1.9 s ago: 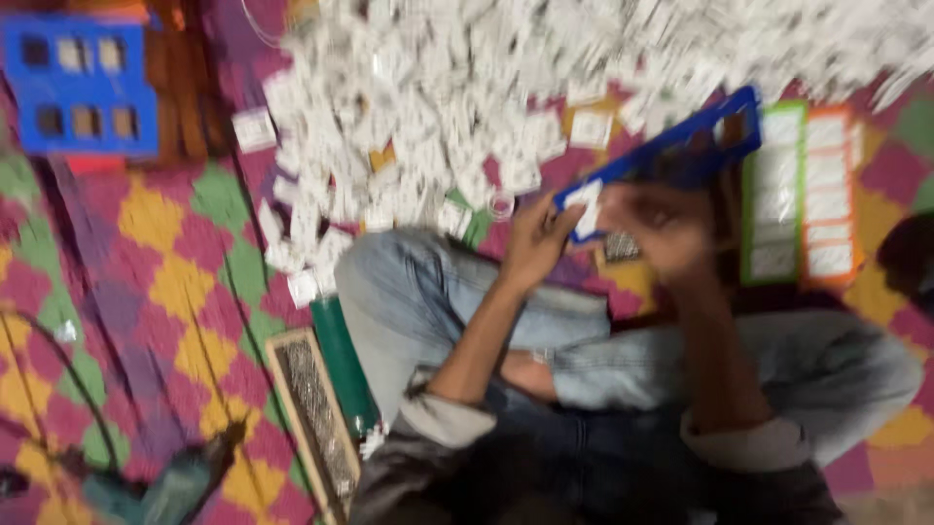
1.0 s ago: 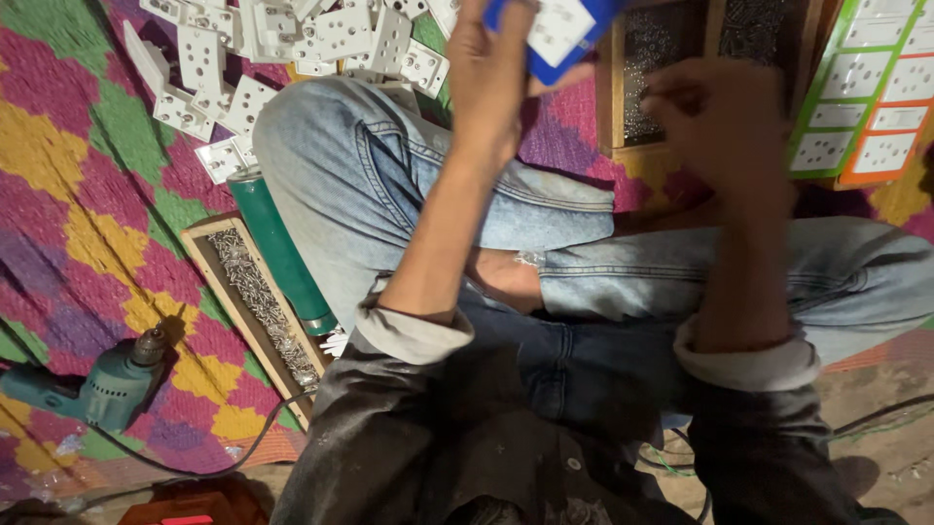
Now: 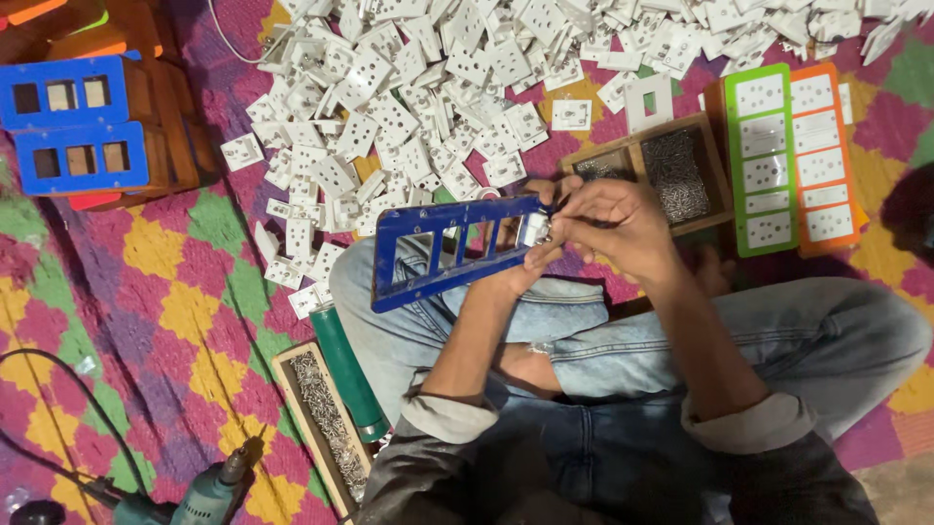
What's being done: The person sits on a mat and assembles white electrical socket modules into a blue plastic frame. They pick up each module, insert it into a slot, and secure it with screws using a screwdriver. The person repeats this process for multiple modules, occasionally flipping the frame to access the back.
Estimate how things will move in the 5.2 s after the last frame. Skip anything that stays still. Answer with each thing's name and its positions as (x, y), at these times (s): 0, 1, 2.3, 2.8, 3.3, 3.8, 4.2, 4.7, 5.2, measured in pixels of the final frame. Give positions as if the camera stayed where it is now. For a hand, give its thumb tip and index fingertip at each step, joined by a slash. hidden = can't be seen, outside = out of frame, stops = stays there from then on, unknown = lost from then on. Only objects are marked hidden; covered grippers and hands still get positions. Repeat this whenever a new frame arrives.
long blue plastic frame: (455, 251) (423, 251) (418, 248) (532, 293) (425, 261) (433, 259) (423, 256) (421, 258) (425, 219)
white socket module: (534, 229) (526, 220) (523, 220) (523, 227) (513, 226) (521, 225) (517, 225) (518, 230) (514, 217)
left hand: (512, 192)/(543, 203) (505, 192)/(529, 212) (500, 201)/(526, 211) (517, 204)/(541, 200) (486, 197)/(518, 196) (486, 199)/(526, 200) (486, 196)/(520, 198) (486, 198)/(517, 202) (484, 192)/(517, 190)

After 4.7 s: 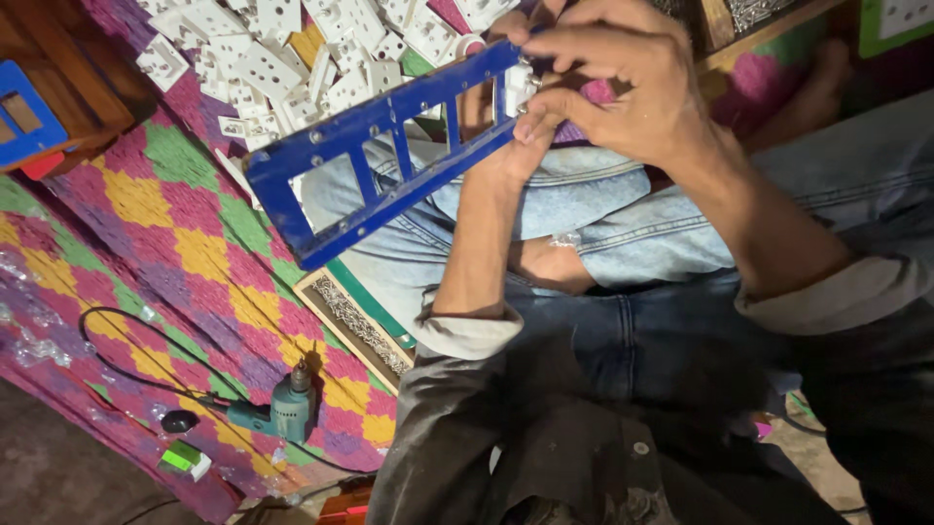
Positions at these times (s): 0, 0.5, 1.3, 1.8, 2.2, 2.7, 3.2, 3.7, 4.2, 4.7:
long blue plastic frame: (397, 149) (391, 94) outside outside outside outside outside outside outside outside
white socket module: (520, 89) (512, 70) (585, 11) (626, 36) (649, 37) (641, 62) (643, 50) (640, 51) (644, 54) (639, 60)
white switch module: hidden hidden hidden outside outside (642, 3) outside outside outside (638, 4)
left hand: (470, 47)/(515, 45) (465, 39)/(513, 25) outside (605, 23)/outside (619, 18)/outside (615, 21)/outside (596, 8)/outside (592, 5)/outside (602, 4)/outside (601, 10)/outside
right hand: (535, 98)/(544, 58) (591, 24)/(599, 3) outside (665, 2)/outside outside (675, 9)/outside outside outside (675, 5)/outside (628, 26)/(639, 5)

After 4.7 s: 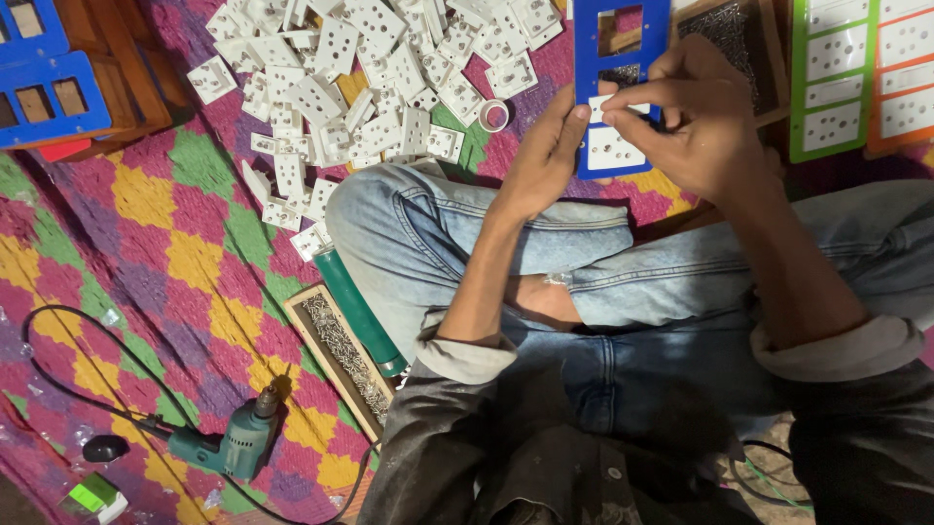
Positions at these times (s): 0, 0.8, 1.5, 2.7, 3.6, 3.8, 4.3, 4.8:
long blue plastic frame: (619, 61) (633, 57) (634, 52) (549, 42) (504, 94) (516, 95) stops
white socket module: (613, 149) (618, 151) (621, 150) (562, 126) (552, 189) stops
white switch module: (613, 108) (627, 108) (629, 98) (552, 85) (539, 154) (543, 156) (546, 150) (542, 148)
left hand: (586, 108)/(609, 84) (598, 117)/(611, 85) (600, 115)/(609, 82) (523, 99)/(518, 53) (562, 130)/(570, 102) (535, 118)/(575, 105) (569, 135)/(578, 98) (509, 118)/(575, 102)
right hand: (610, 120)/(620, 105) (604, 125)/(616, 104) (611, 117)/(617, 102) (621, 137)/(626, 128) (591, 142)/(611, 131) (586, 141)/(600, 131) (583, 146)/(577, 130) (565, 164)/(577, 143)

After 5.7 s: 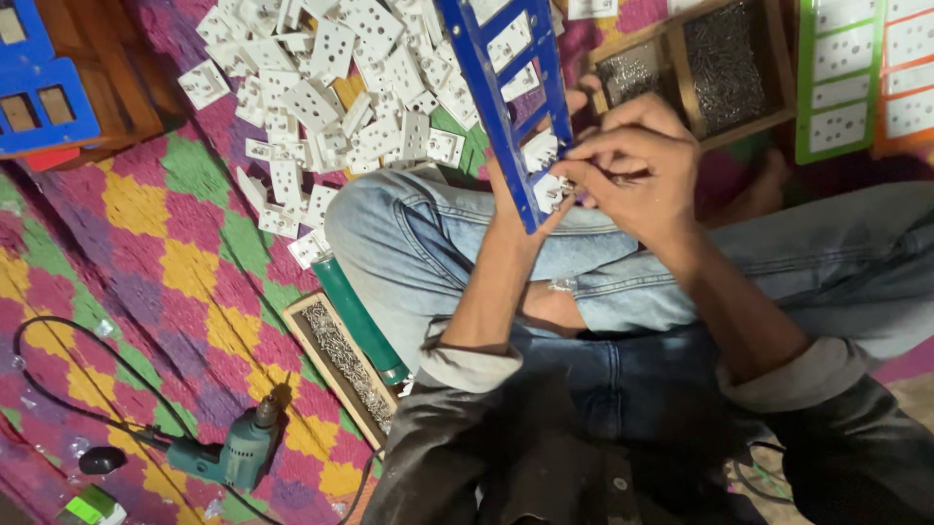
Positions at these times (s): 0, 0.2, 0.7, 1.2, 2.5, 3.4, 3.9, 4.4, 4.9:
long blue plastic frame: (511, 95) (509, 94) (532, 83) (491, 45) (550, 59) (628, 60) (598, 70) (605, 83) (616, 84)
white socket module: (552, 191) (546, 187) (556, 179) (558, 148) (589, 163) (597, 185) (587, 182) (597, 183) (602, 183)
white switch module: (539, 152) (535, 145) (552, 141) (539, 119) (576, 129) (609, 145) (593, 142) stops
white switch module: hidden hidden hidden hidden hidden (612, 120) (595, 113) stops
left hand: (511, 114)/(576, 102) (508, 108)/(573, 98) (531, 111)/(569, 98) (525, 100)/(516, 86) (579, 121)/(549, 79) (596, 123)/(609, 92) (579, 102)/(590, 93) (562, 126)/(591, 99) (570, 129)/(590, 91)
right hand: (560, 165)/(575, 141) (555, 164)/(567, 150) (622, 81)/(625, 68) outside outside (749, 74)/(748, 55) (721, 93)/(724, 83) (725, 51)/(731, 45) (603, 127)/(609, 120)

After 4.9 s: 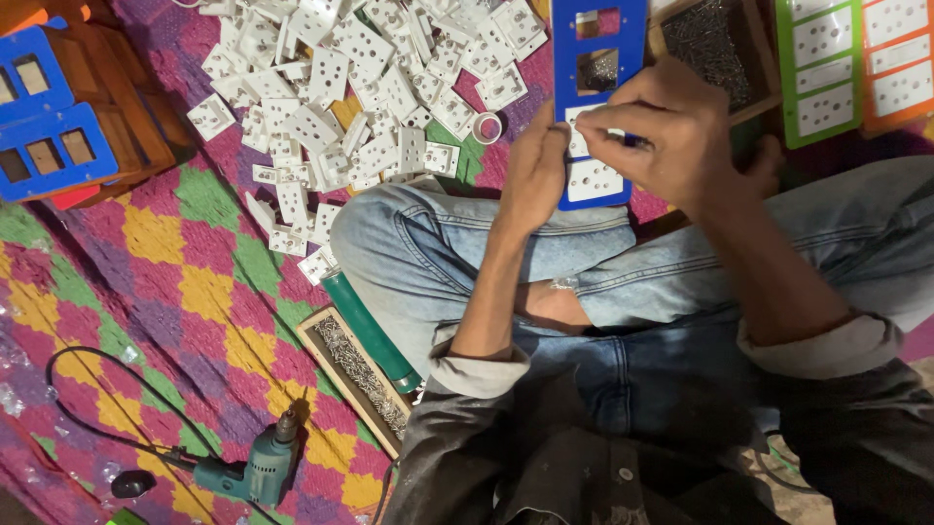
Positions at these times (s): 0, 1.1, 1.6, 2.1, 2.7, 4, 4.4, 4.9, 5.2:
long blue plastic frame: (598, 85) (541, 71) (540, 75) (520, 121) (520, 124) (499, 120) (509, 115) (512, 95) (528, 85)
white socket module: (594, 179) (552, 162) (555, 167) (540, 219) (539, 219) (536, 210) (540, 206) (544, 187) (556, 180)
white switch module: (587, 144) (549, 128) (549, 137) (541, 181) (539, 182) (523, 175) (529, 170) (536, 152) (553, 147)
white switch module: (584, 118) (544, 104) (544, 111) (540, 156) (538, 160) (519, 155) (525, 148) (529, 130) (542, 127)
white socket module: hidden hidden hidden hidden hidden hidden hidden (553, 22) outside
left hand: (559, 130)/(575, 94) (521, 110)/(531, 87) (514, 124)/(525, 95) (523, 136)/(563, 93) (542, 140)/(566, 99) (498, 124)/(549, 87) (512, 136)/(554, 81) (514, 114)/(517, 101) (543, 111)/(523, 95)
right hand: (589, 124)/(593, 117) (610, 128)/(611, 121) (613, 124)/(620, 115) (567, 133)/(570, 109) (567, 141)/(568, 129) (535, 161)/(546, 141) (530, 168)/(545, 149) (551, 46)/(542, 13) outside

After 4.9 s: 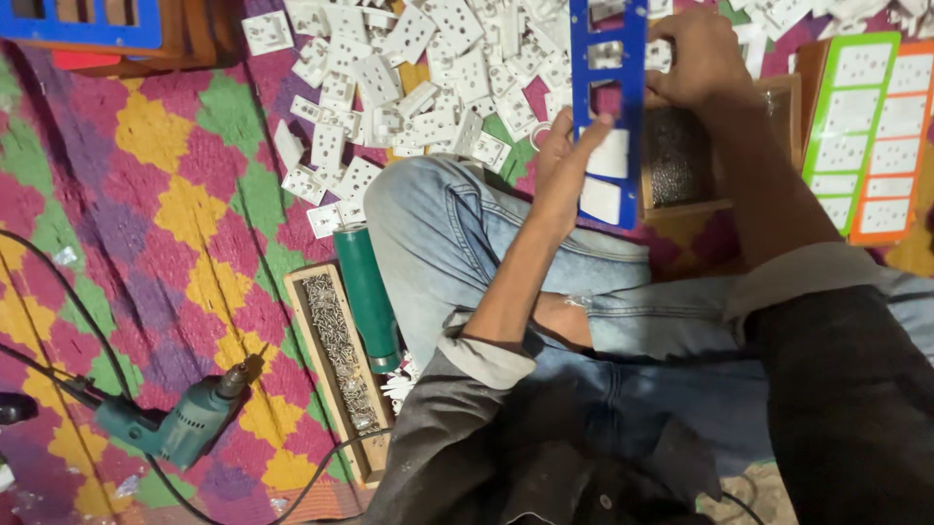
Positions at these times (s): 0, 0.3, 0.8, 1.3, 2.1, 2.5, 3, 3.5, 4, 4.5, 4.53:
long blue plastic frame: (607, 102) (625, 99) (688, 133) (672, 114) (691, 130) (698, 133) (618, 89) (619, 110) (597, 135) stops
white socket module: (600, 200) (613, 198) (634, 225) (637, 220) (643, 222) (642, 225) (604, 191) (596, 208) (596, 238) stops
white switch module: (606, 165) (623, 166) (654, 194) (647, 188) (659, 195) (662, 199) (610, 159) (600, 179) (598, 205) stops
white switch module: (609, 141) (621, 144) (665, 177) (655, 166) (667, 178) (672, 183) (613, 137) (603, 157) (602, 187) stops
white socket module: (658, 54) (713, 27) (681, 139) (665, 125) (679, 137) (682, 148) (618, 96) (611, 120) (607, 158) stops
left hand: (605, 120)/(606, 111) (631, 128)/(614, 107) (664, 149)/(673, 98) (638, 146)/(651, 112) (655, 156)/(670, 119) (660, 165)/(675, 129) (591, 104)/(601, 82) (583, 119)/(603, 90) (612, 127)/(654, 123) (603, 136)/(643, 127) (604, 135)/(646, 124)
right hand: (646, 75)/(653, 41) (707, 35)/outside (701, 146)/(710, 110) (743, 180)/(742, 170) (688, 148)/(688, 136) (681, 149)/(703, 146) (667, 161)/(664, 140) (677, 136)/(691, 131) (664, 149)/(673, 132) (653, 154)/(654, 138) (652, 155)/(652, 137)

